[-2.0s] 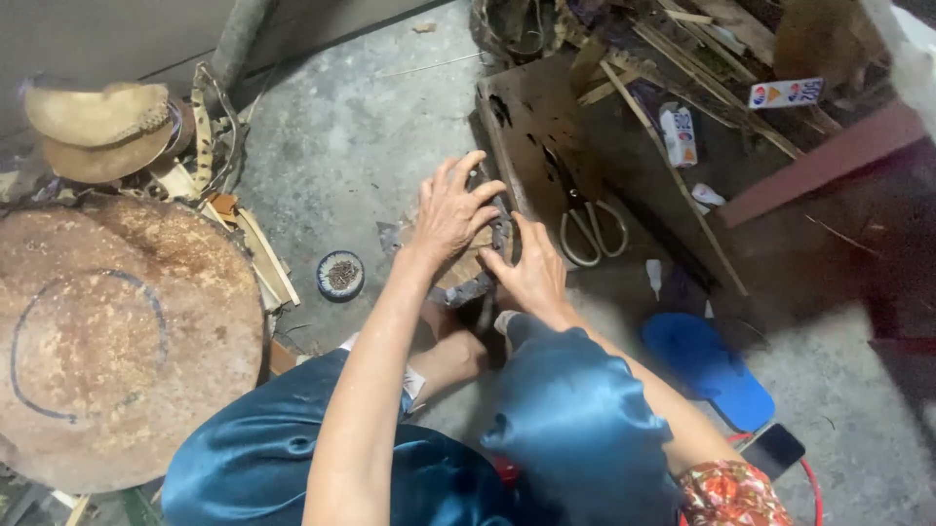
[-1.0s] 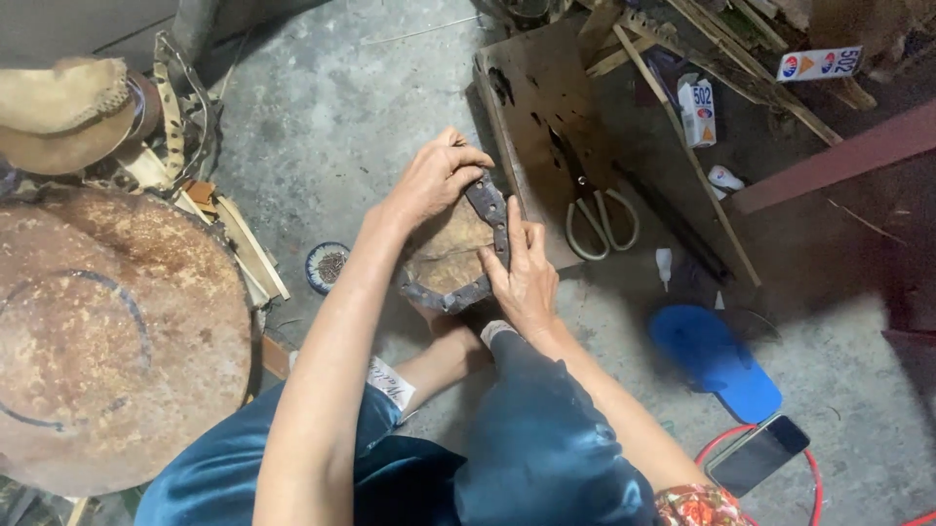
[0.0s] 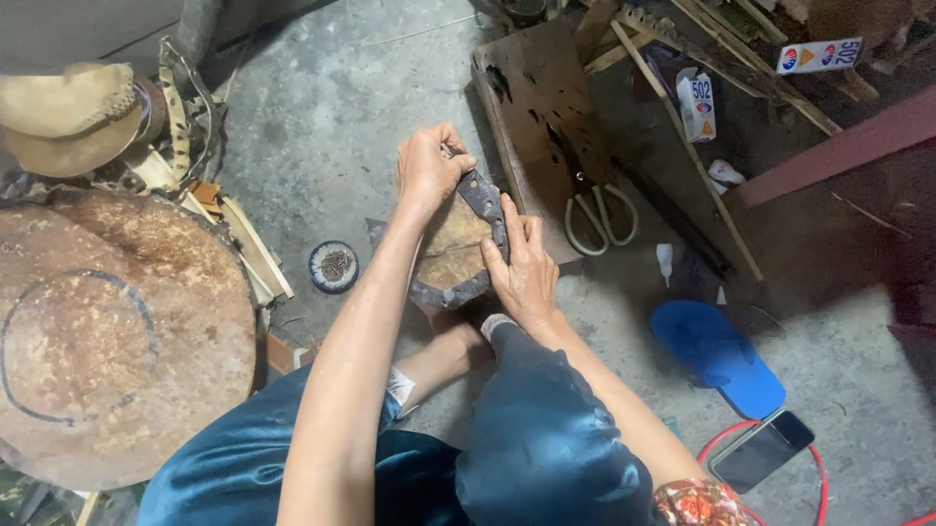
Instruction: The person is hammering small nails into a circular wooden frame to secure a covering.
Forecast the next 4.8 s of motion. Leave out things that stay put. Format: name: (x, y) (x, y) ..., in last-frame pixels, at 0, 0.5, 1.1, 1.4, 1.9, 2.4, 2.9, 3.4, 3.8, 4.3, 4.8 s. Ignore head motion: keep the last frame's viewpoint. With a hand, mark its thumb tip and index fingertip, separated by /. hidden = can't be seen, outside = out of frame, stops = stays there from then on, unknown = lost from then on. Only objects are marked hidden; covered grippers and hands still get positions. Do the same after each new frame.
left hand: (470, 166)/(463, 157) (470, 163)/(462, 142) (490, 209)/(476, 164) (488, 205)/(429, 144) (482, 207)/(433, 172) (486, 204)/(439, 153) stops

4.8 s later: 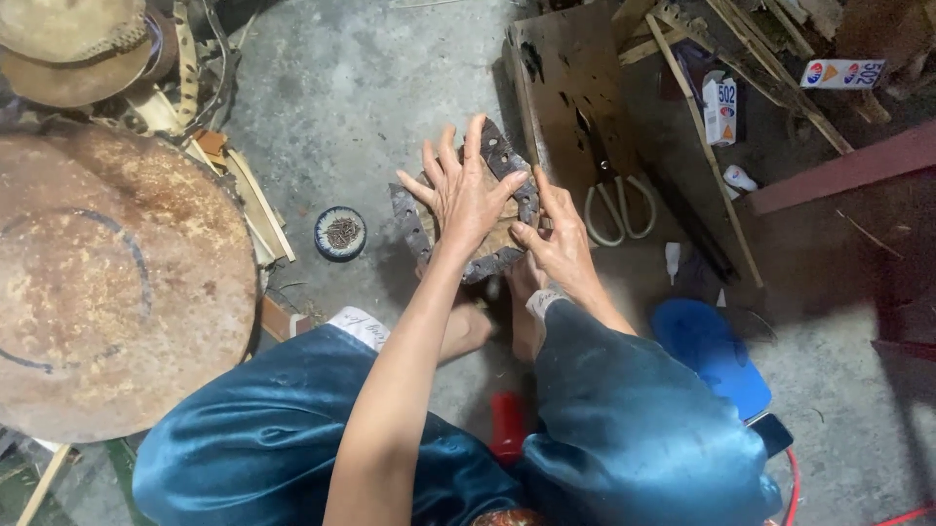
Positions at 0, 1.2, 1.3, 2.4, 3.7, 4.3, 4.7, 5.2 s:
small wooden drum with hide cover and dark perforated strip: (468, 209) (469, 209) (469, 209) (467, 208) (467, 208) (475, 203) (477, 200) (490, 212)
left hand: (525, 176)/(479, 117) (488, 143)/(485, 119) (488, 144)/(485, 121) (525, 206)/(518, 143) (526, 203)/(514, 132) (530, 200)/(515, 152) stops
right hand: (512, 227)/(536, 173) (510, 228)/(523, 172) (511, 228)/(524, 171) (505, 248)/(533, 175) (569, 309)/(576, 295) (569, 246)/(577, 234) (539, 239)/(558, 202) (711, 437)/(780, 466)

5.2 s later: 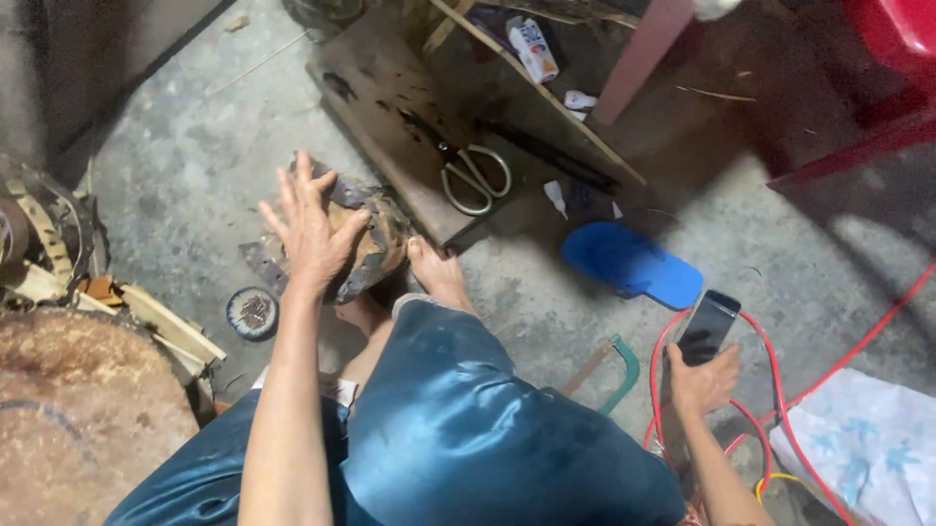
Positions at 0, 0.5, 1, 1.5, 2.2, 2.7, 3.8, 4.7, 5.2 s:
small wooden drum with hide cover and dark perforated strip: (339, 243) (326, 252) (334, 248) (335, 256) (323, 245) (324, 240) (323, 237) (335, 209) (338, 217)
left hand: (373, 213)/(336, 179) (372, 226)/(332, 186) (373, 222)/(328, 173) (367, 227)/(332, 191) (343, 210)/(316, 181) (343, 205)/(315, 177) (348, 203)/(314, 173) (360, 181)/(313, 143) (349, 185)/(323, 160)
right hand: (670, 346)/(736, 344) (672, 327)/(733, 319) (677, 329)/(737, 313) (528, 289)/(567, 242) (352, 272)/(353, 221) (352, 263)/(353, 217) (352, 258)/(353, 209) (356, 251)/(355, 193) (353, 242)/(359, 193)

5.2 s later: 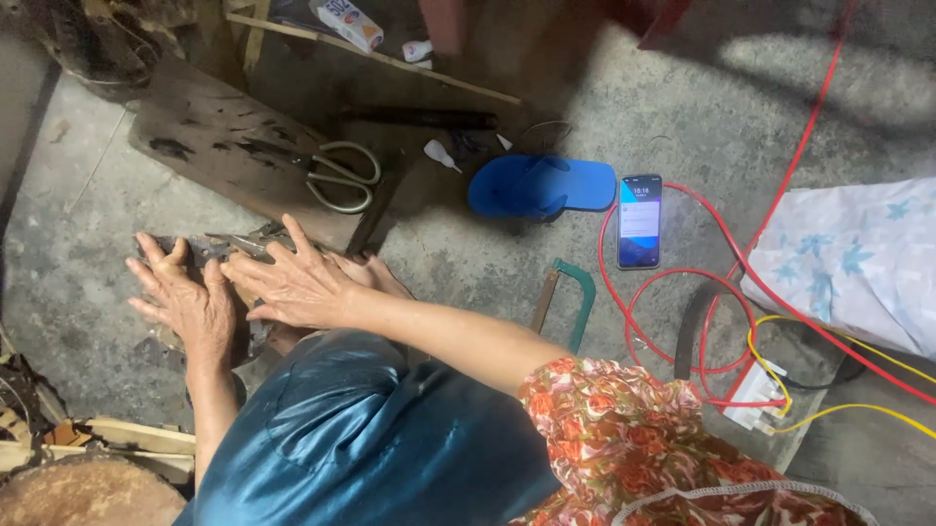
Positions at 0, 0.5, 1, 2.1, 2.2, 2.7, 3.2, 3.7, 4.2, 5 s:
small wooden drum with hide cover and dark perforated strip: (222, 295) (219, 308) (193, 316) (182, 325) (186, 322) (190, 316) (190, 314) (183, 317) (190, 311) (193, 303)
small metal nail: hidden hidden hidden hidden hidden hidden (206, 398) (100, 450) (137, 383) (208, 257)
left hand: (215, 260)/(182, 244) (123, 279)/(111, 251) (181, 422)/(173, 422) (205, 410)/(200, 409) (201, 410)/(194, 412) (196, 401)/(187, 398) (190, 398)/(184, 406) (110, 430)/(83, 443) (129, 348)/(112, 356) (216, 263)/(205, 259)
right hand: (249, 312)/(229, 263) (273, 316)/(244, 273) (259, 321)/(232, 278) (252, 324)/(221, 285) (254, 322)/(223, 283) (258, 316)/(227, 278) (258, 313)/(225, 275) (256, 314)/(219, 279) (258, 308)/(222, 273) (261, 305)/(225, 272)

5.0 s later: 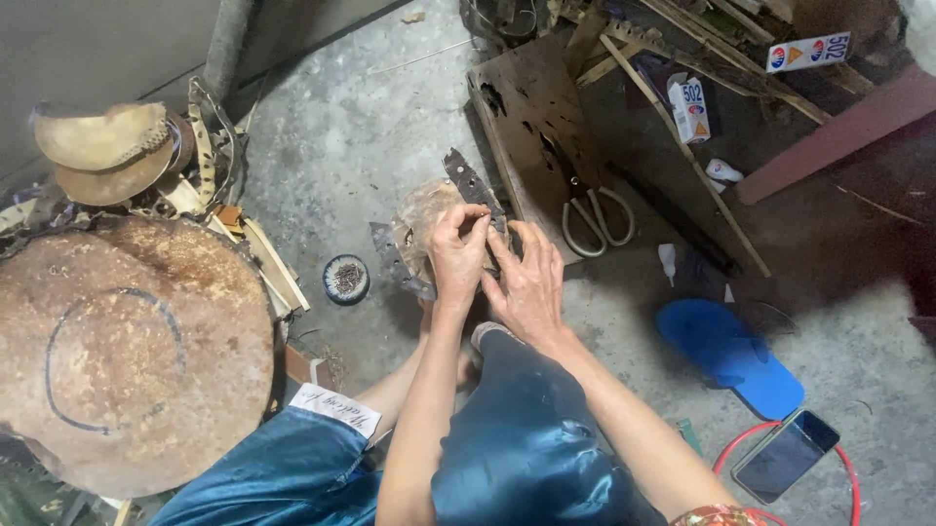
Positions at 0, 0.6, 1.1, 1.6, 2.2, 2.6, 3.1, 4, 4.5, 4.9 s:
small metal nail: (488, 213) (486, 214) (487, 214) (486, 213) (485, 213) (483, 210) (482, 216) (484, 212) (470, 200) hidden
left hand: (487, 221)/(487, 214) (485, 220)/(485, 213) (483, 219)/(483, 212) (482, 220)/(483, 212) (481, 220)/(483, 216) (481, 216)/(479, 211) (482, 221)/(479, 216) (482, 219)/(479, 211) (467, 207)/(465, 200) (435, 171)/(430, 163)
right hand: (481, 274)/(486, 232) (475, 274)/(490, 230) (488, 279)/(488, 251) (526, 235)/(519, 230) (487, 231)/(494, 206) (484, 232)/(490, 206) (483, 237)/(488, 215) (486, 233)/(493, 213) (474, 260)/(485, 223) (444, 230)/(468, 203)

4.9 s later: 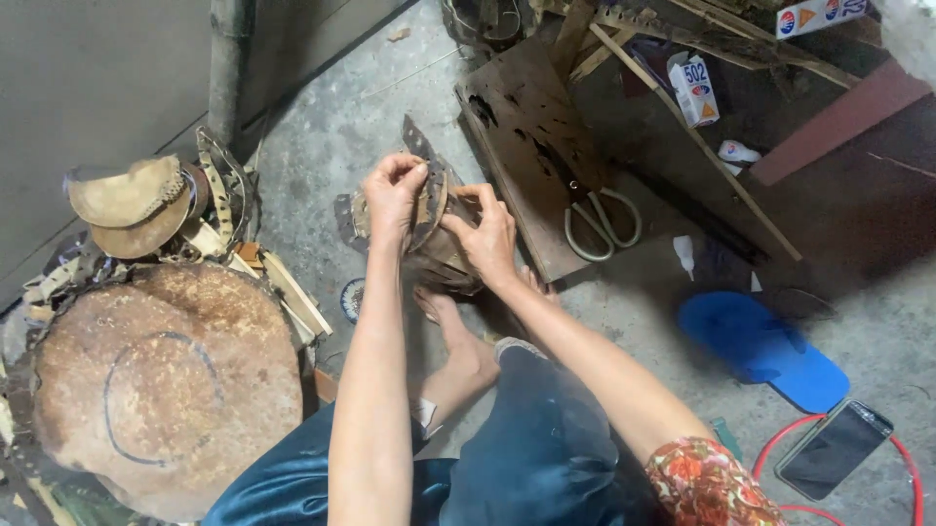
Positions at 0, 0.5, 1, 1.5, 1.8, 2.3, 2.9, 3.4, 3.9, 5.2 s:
left hand: (424, 167)/(419, 160) (418, 170)/(410, 166) (406, 167)/(397, 160) (386, 187)/(377, 182) (379, 203)/(370, 196) (422, 218)/(416, 212) (454, 225)/(451, 220) (449, 227)/(449, 220) (446, 231)/(444, 223) (448, 268)/(446, 269)
right hand: (438, 222)/(458, 193) (432, 225)/(472, 192) (457, 246)/(450, 208) (447, 271)/(432, 228) (447, 272)/(428, 237) (456, 251)/(455, 205) (481, 249)/(474, 217) (471, 220)/(471, 215) stops

